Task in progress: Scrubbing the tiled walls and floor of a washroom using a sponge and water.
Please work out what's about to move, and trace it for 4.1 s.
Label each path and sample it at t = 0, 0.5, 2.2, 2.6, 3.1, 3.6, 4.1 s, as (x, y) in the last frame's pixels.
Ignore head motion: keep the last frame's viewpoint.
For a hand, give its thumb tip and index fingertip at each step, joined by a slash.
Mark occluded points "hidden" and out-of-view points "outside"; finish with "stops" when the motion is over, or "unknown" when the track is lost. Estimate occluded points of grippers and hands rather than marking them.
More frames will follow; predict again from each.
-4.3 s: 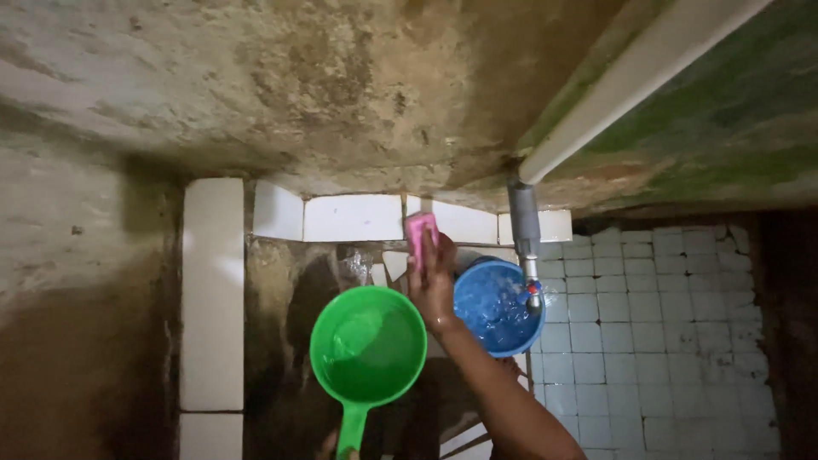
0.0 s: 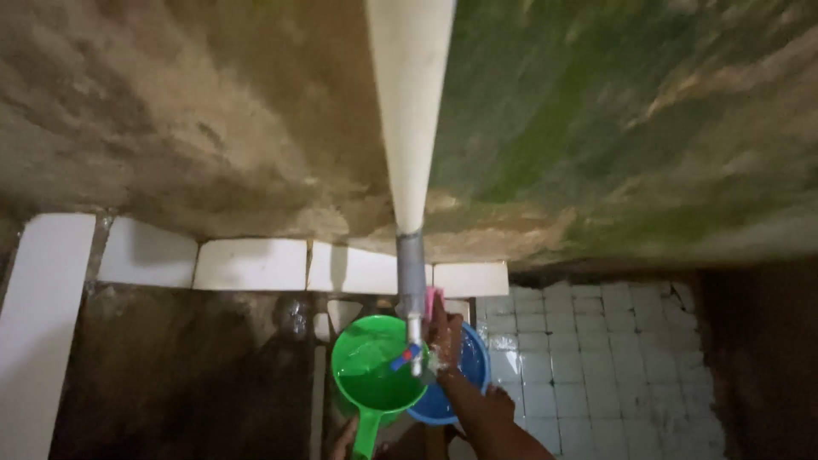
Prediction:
green plastic water dipper: (378, 367) (375, 355) (386, 358) (397, 360) (393, 384) (307, 380) (122, 372)
pink scrub brush: (433, 304) (408, 284) (402, 289) (416, 307) (406, 306) (341, 317) (285, 304)
left hand: (373, 422)/(370, 402) (361, 400)/(364, 394) (384, 441)/(375, 430) (404, 441)/(398, 431) outside unknown
right hand: (424, 302)/(439, 295) (416, 278)/(418, 301) (406, 304)/(407, 273) (417, 326)/(419, 288) (400, 320)/(398, 291) (345, 316)/(335, 302) (287, 323)/(290, 290)

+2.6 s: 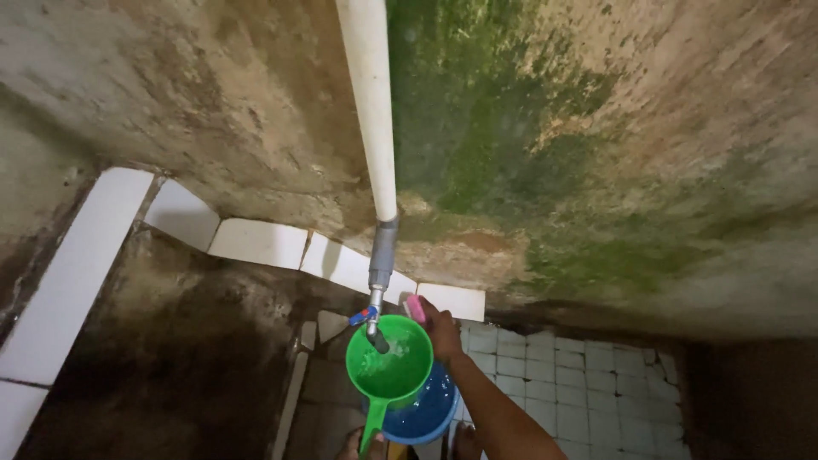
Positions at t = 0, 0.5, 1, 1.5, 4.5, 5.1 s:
green plastic water dipper: (389, 359) (383, 368) (318, 333) (206, 271) (351, 380) (371, 424)
pink scrub brush: (414, 309) (405, 305) (351, 298) (311, 274) (460, 351) (500, 349)
left hand: (382, 433)/(378, 424) (380, 451)/(376, 451) unknown
right hand: (412, 326)/(419, 294) (398, 315)/(401, 292) (355, 297)/(348, 286) (310, 288)/(317, 265) (460, 371)/(464, 356) (495, 364)/(488, 338)

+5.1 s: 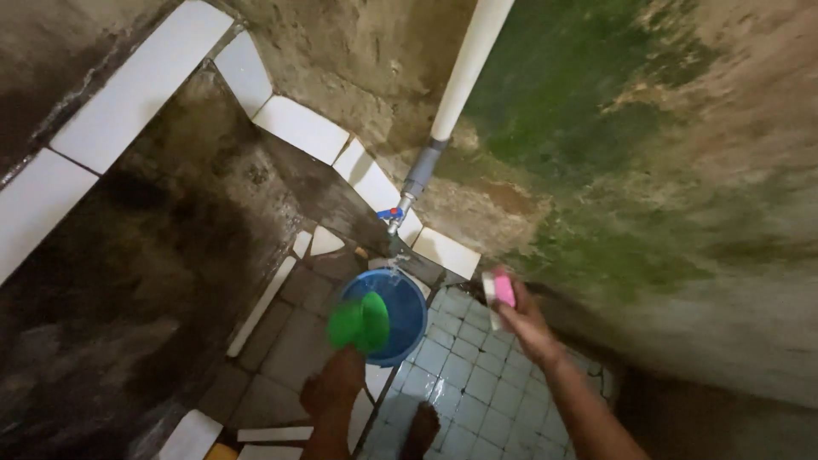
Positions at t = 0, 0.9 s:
pink scrub brush: (501, 290) (373, 208)
left hand: (354, 360)/(357, 369) (386, 361)/(383, 360)
right hand: (494, 300)/(493, 280) (369, 230)/(391, 191)

